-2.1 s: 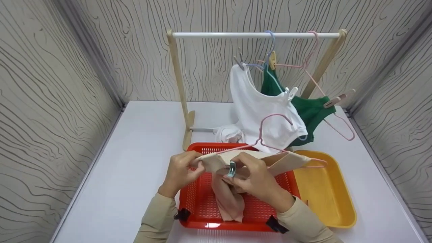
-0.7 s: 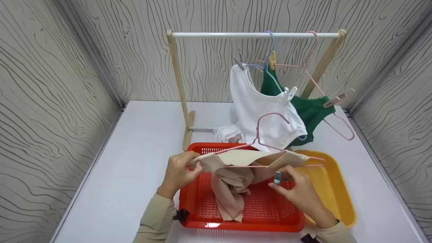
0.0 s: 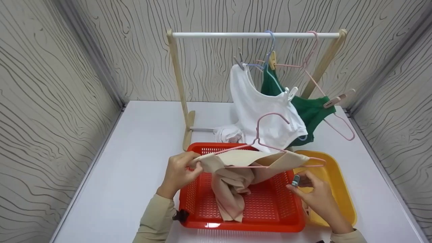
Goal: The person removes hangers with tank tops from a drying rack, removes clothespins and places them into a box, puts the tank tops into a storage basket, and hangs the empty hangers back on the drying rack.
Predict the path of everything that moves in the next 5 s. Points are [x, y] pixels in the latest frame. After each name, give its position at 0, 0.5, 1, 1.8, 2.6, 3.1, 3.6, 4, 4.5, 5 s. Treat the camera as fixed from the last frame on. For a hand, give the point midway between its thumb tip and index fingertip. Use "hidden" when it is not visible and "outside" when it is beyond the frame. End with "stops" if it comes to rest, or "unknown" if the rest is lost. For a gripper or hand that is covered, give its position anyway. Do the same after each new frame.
teal clothespin: [296, 181] [310, 184] [317, 193] [325, 203] [319, 207] [321, 211] stops
right hand: [295, 188] [309, 191] [317, 199] [326, 211] [326, 216] [327, 207] [330, 190] [326, 183] [319, 175] [305, 170]

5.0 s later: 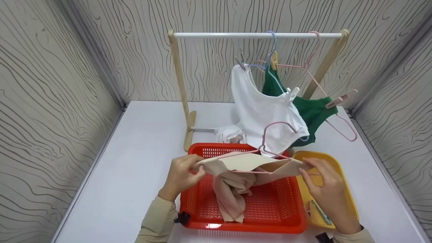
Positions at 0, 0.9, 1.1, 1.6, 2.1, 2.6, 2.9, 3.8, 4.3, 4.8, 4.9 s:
pink wire hanger: [263, 151] [264, 152] [265, 152] [266, 151] [272, 149] [276, 149] [279, 147] [282, 143] [276, 144] [269, 148] [267, 148]
left hand: [208, 170] [209, 171] [211, 171] [208, 166] [203, 163] [198, 161] [196, 160] [196, 169] [207, 175] [200, 164] [199, 161]
right hand: [306, 171] [297, 168] [294, 168] [295, 166] [302, 165] [306, 165] [309, 165] [311, 162] [305, 164] [299, 166] [299, 167]

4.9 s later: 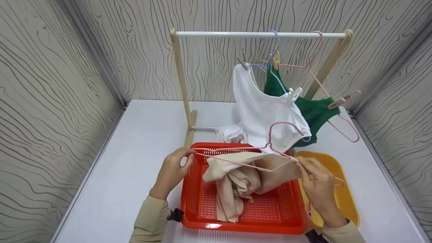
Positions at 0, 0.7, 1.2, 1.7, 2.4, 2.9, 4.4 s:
pink wire hanger: [269, 148] [261, 154] [260, 155] [253, 151] [231, 139] [220, 133] [196, 122]
left hand: [200, 160] [215, 166] [213, 167] [206, 164] [188, 156] [179, 153] [154, 149]
right hand: [300, 167] [292, 169] [290, 170] [299, 168] [300, 171] [286, 181] [294, 178]

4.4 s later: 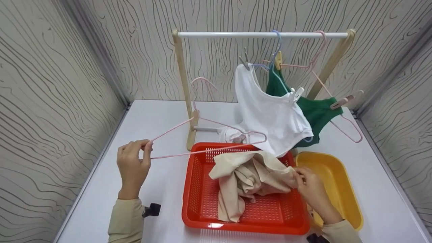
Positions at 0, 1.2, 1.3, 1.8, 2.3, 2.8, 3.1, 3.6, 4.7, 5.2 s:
beige tank top: [248, 179] [246, 191] [247, 192] [246, 192] [246, 192] [242, 193] stops
pink wire hanger: [198, 122] [194, 75] [193, 72] [191, 69] [193, 72] [193, 71] [190, 70] [193, 73] stops
left hand: [156, 149] [169, 124] [169, 122] [169, 115] [172, 117] [175, 119] [176, 120] [182, 125] [216, 148] [231, 161]
right hand: [296, 179] [253, 221] [253, 220] [261, 210] [246, 196] [234, 205] [234, 204] [240, 204] [253, 186] [268, 170]

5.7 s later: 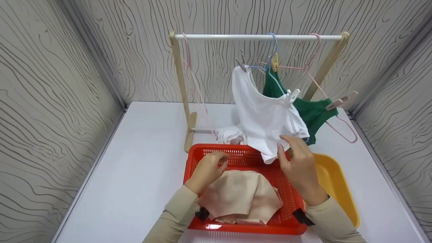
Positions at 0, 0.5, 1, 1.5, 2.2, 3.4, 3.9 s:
blue wire hanger: [268, 68] [268, 68] [268, 68] [268, 68] [268, 68] [284, 65] [286, 66]
left hand: [234, 166] [241, 162] [244, 163] [243, 163] [244, 162] [251, 152] [256, 150]
right hand: [284, 148] [300, 126] [300, 120] [299, 121] [302, 122] [313, 129] [313, 132]

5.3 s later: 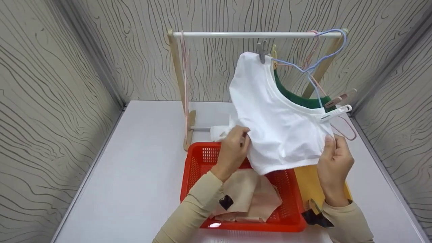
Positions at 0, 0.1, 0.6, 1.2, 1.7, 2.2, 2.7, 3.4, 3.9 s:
white tank top: [280, 126] [281, 128] [280, 136] [279, 137] [278, 137] [277, 137] stops
blue wire hanger: [307, 72] [306, 74] [299, 83] [299, 84] [297, 85] [296, 85] [297, 85] stops
left hand: [255, 139] [264, 153] [261, 171] [239, 147] [239, 147] [238, 147] [235, 136] [234, 121] [238, 117]
right hand: [331, 142] [330, 143] [328, 150] [328, 150] [327, 151] [326, 150] [327, 152] stops

